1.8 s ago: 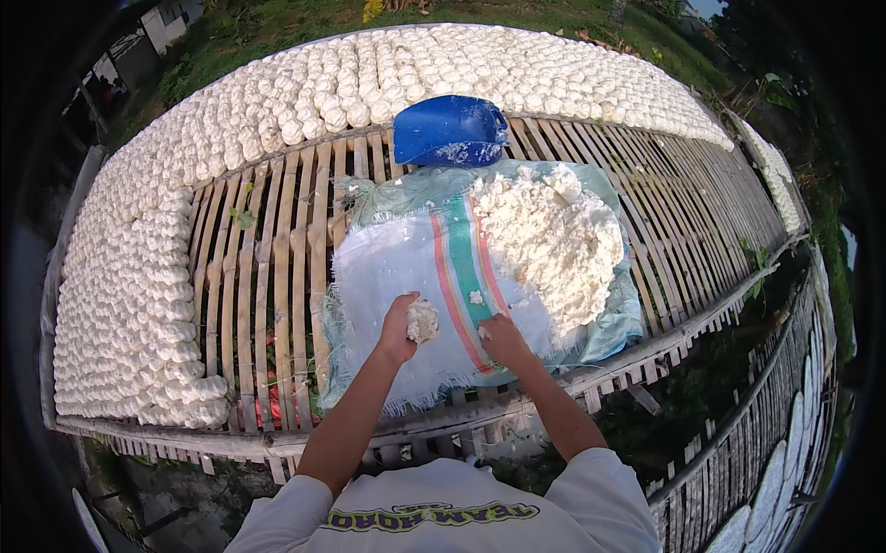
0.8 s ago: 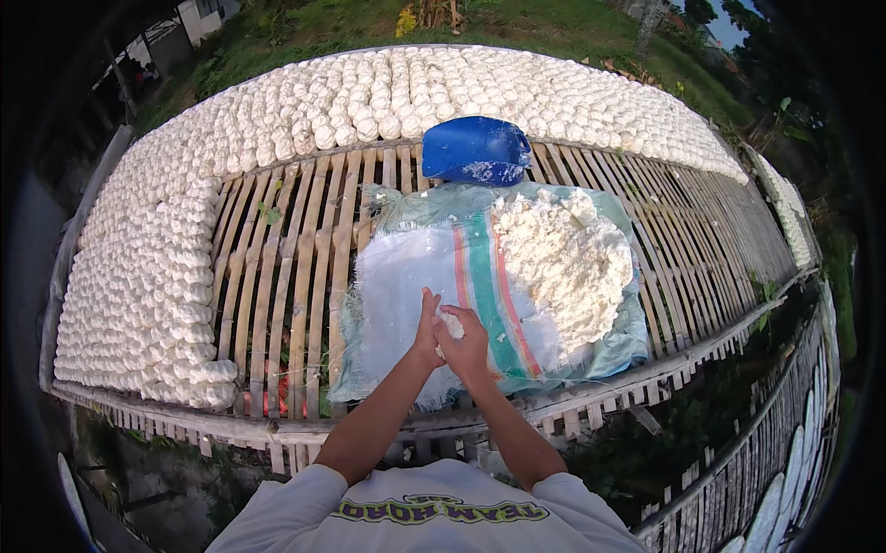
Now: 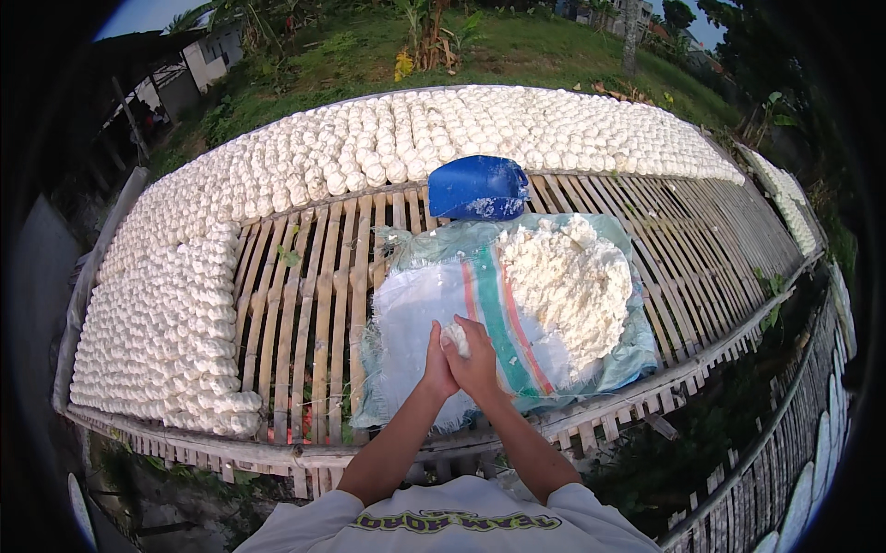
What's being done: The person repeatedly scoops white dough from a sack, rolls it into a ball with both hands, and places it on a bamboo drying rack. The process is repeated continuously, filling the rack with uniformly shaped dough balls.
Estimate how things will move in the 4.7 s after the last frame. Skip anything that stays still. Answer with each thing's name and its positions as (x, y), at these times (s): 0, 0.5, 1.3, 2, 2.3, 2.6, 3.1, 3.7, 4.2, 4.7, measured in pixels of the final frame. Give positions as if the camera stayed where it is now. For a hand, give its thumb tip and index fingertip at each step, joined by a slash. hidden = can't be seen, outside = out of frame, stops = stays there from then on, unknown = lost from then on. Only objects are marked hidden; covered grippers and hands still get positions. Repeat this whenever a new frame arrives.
white dough ball: (455, 339) (447, 342) (391, 392) (308, 412) (282, 392) (250, 360) (240, 387) hidden hidden hidden
left hand: (432, 321)/(461, 317) (428, 315)/(464, 320) (385, 341)/(413, 334) (298, 393)/(312, 384) (256, 407)/(277, 394) (224, 437)/(241, 425) (229, 442)/(242, 435) (396, 431)/(397, 433) (398, 435)/(397, 437) (403, 435)/(402, 436)
right hand: (449, 340)/(457, 319) (437, 345)/(444, 321) (377, 396)/(377, 365) (295, 430)/(291, 397) (268, 382)/(274, 372) (242, 370)/(247, 350) (239, 376)/(243, 366) (554, 299)/(563, 287) (524, 302)/(543, 292) (513, 318)/(522, 306)

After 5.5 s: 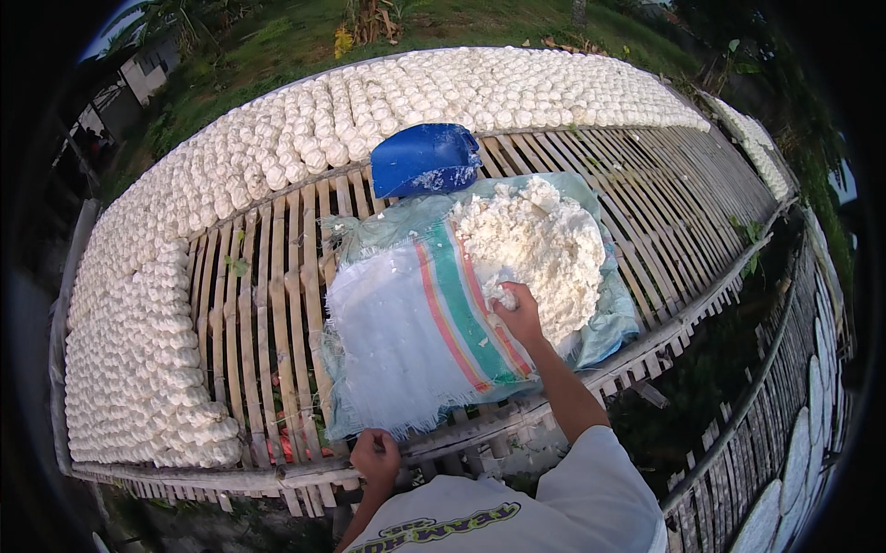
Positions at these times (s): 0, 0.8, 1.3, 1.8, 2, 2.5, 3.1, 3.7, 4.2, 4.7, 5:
white dough ball: (504, 299) (487, 319) (488, 314) (424, 374) (395, 393) (371, 403) (343, 397) (286, 437) (257, 429) (221, 365) (220, 389)
left hand: (385, 435)/(384, 437) (390, 432)/(388, 435) (394, 427)/(388, 425) (387, 355)/(417, 344) (363, 365)/(399, 354) (336, 380)/(370, 373) (311, 385)/(346, 376) (268, 426)/(283, 415) (243, 428)/(256, 410) (246, 464)/(241, 460) (249, 466)/(244, 462)
right hand: (493, 303)/(502, 287) (466, 325)/(469, 308) (477, 316)/(482, 310) (441, 339)/(434, 324) (380, 386)/(378, 372) (359, 398)/(349, 384) (323, 414)/(324, 382) (272, 450)/(260, 426) (242, 444)/(236, 415) (211, 365)/(218, 350) (217, 369)/(224, 355)

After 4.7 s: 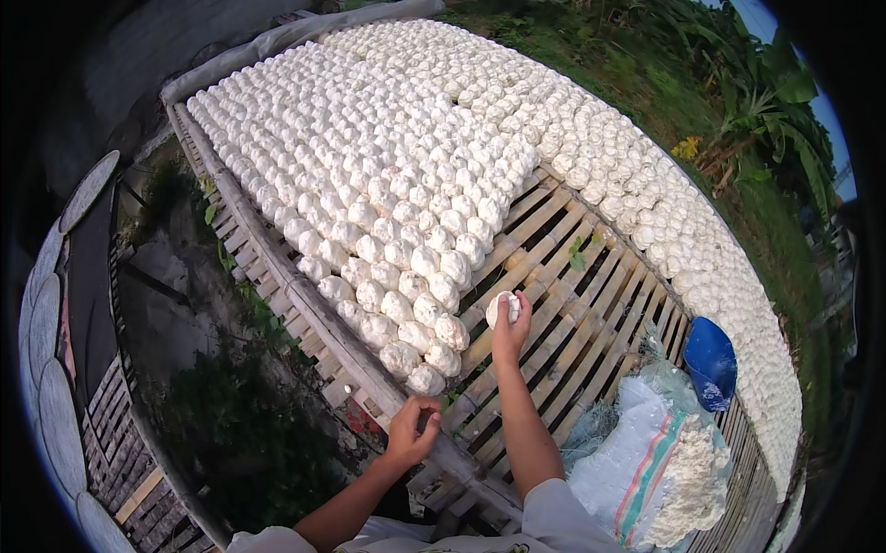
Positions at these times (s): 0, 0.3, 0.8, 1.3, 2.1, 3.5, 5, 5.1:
white dough ball: (504, 310) (464, 310) stops
white dough ball: hidden hidden hidden hidden hidden (637, 502) (612, 484) (608, 483)
left hand: (436, 415)/(435, 406) (431, 416)/(431, 408) (513, 466)/(515, 462) (546, 511)/(548, 506) (547, 513)/(548, 506) (550, 513)/(550, 507) (599, 457)/(615, 468) (598, 454)/(615, 463)
right hand: (501, 301)/(511, 294) (493, 304)/(500, 296) (604, 429)/(605, 420) (679, 503)/(696, 501) (641, 492)/(653, 492) (623, 497)/(638, 494) (618, 483)/(628, 469) (616, 485)/(626, 471)

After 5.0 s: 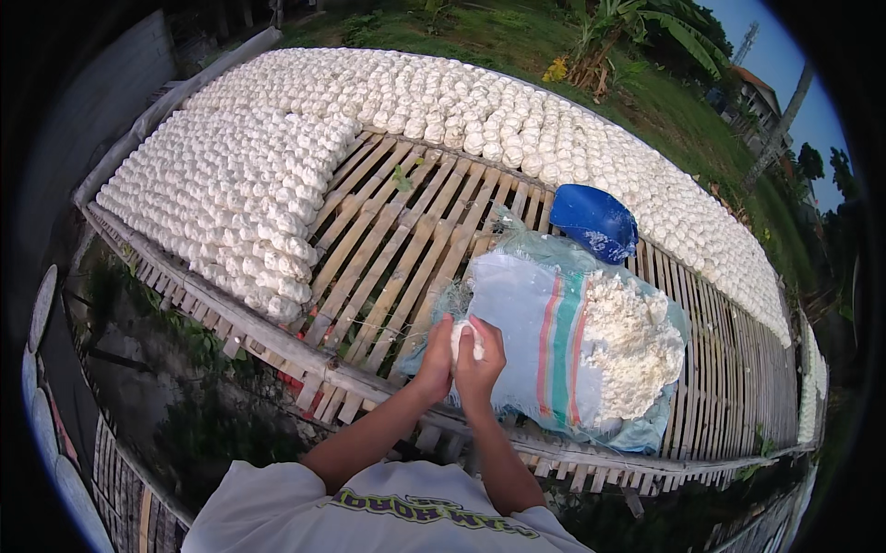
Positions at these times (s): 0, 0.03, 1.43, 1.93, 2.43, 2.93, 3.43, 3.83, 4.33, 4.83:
white dough ball: (467, 340) (458, 338) (317, 293) (347, 234) (301, 232) hidden hidden hidden hidden hidden
left hand: (439, 317)/(466, 325) (435, 314)/(463, 319) (322, 289)/(351, 289) (312, 331)/(302, 316) (319, 340)/(309, 324) (339, 332)/(337, 326) (441, 405)/(443, 394) stops
right hand: (464, 333)/(472, 318) (458, 334)/(465, 318) (318, 305)/(333, 270) (369, 219)/(362, 227) (313, 231)/(324, 225) (496, 310)/(494, 306) (605, 352)/(624, 349) (607, 347)/(627, 337) (578, 345)/(589, 344) (590, 354)/(603, 348)

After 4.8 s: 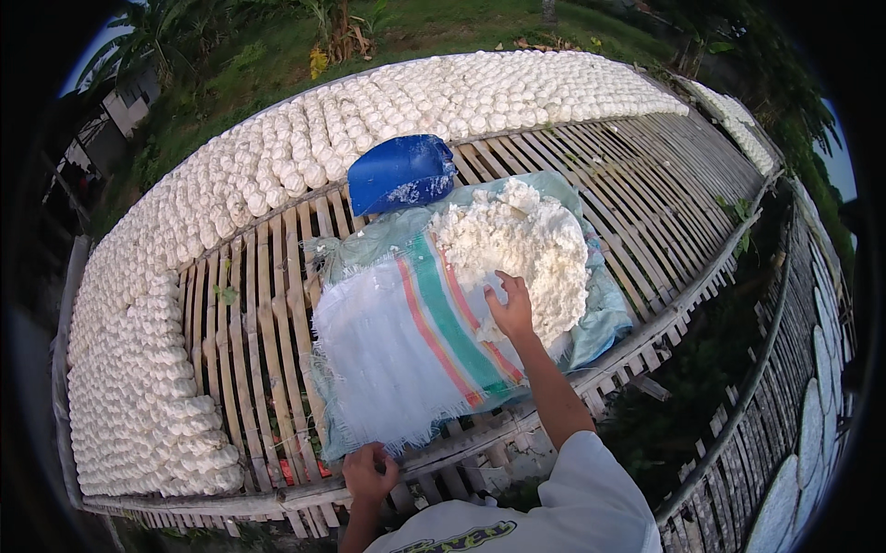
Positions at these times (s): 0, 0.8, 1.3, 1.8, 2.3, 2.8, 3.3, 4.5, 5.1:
white dough ball: (491, 330) (496, 335) (376, 423) (298, 449) (244, 469) (228, 456) (215, 361) hidden hidden
left hand: (386, 459)/(380, 450) (390, 457)/(384, 449) (346, 399)/(372, 386) (280, 426)/(301, 419) (231, 445)/(246, 424) (217, 450)/(229, 426) (263, 488)/(248, 479) (357, 459)/(347, 445) (385, 463)/(373, 446)
right hand: (484, 300)/(494, 282) (481, 339)/(483, 318) (380, 411)/(370, 387) (290, 462)/(276, 429) (246, 480)/(223, 453) (223, 467)/(209, 436) (206, 355)/(214, 346) (491, 291)/(500, 277) (516, 299)/(527, 275)

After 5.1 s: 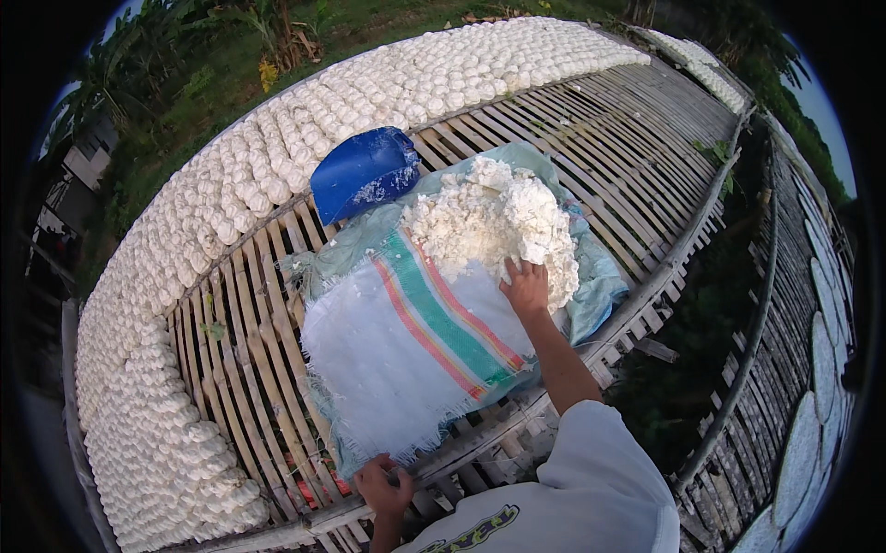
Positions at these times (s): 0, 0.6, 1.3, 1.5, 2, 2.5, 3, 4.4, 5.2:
white dough ball: hidden (458, 330) (453, 330) (467, 345) (473, 345) (469, 346) (514, 313) (380, 432) (390, 440)
left hand: (401, 472)/(385, 457) (402, 466)/(388, 452) (405, 464)/(394, 452) (404, 464)/(394, 453) (404, 463)/(395, 455) (405, 462)/(396, 454) (396, 443)/(388, 436) (323, 418)/(366, 387) (337, 417)/(375, 394)
right hand: (503, 280)/(511, 254) (468, 294)/(462, 286) (445, 330)/(441, 311) (454, 343)/(449, 326) (457, 344)/(461, 333) (455, 339)/(454, 323) (529, 296)/(510, 292) (358, 465)/(351, 419) (369, 452)/(363, 420)

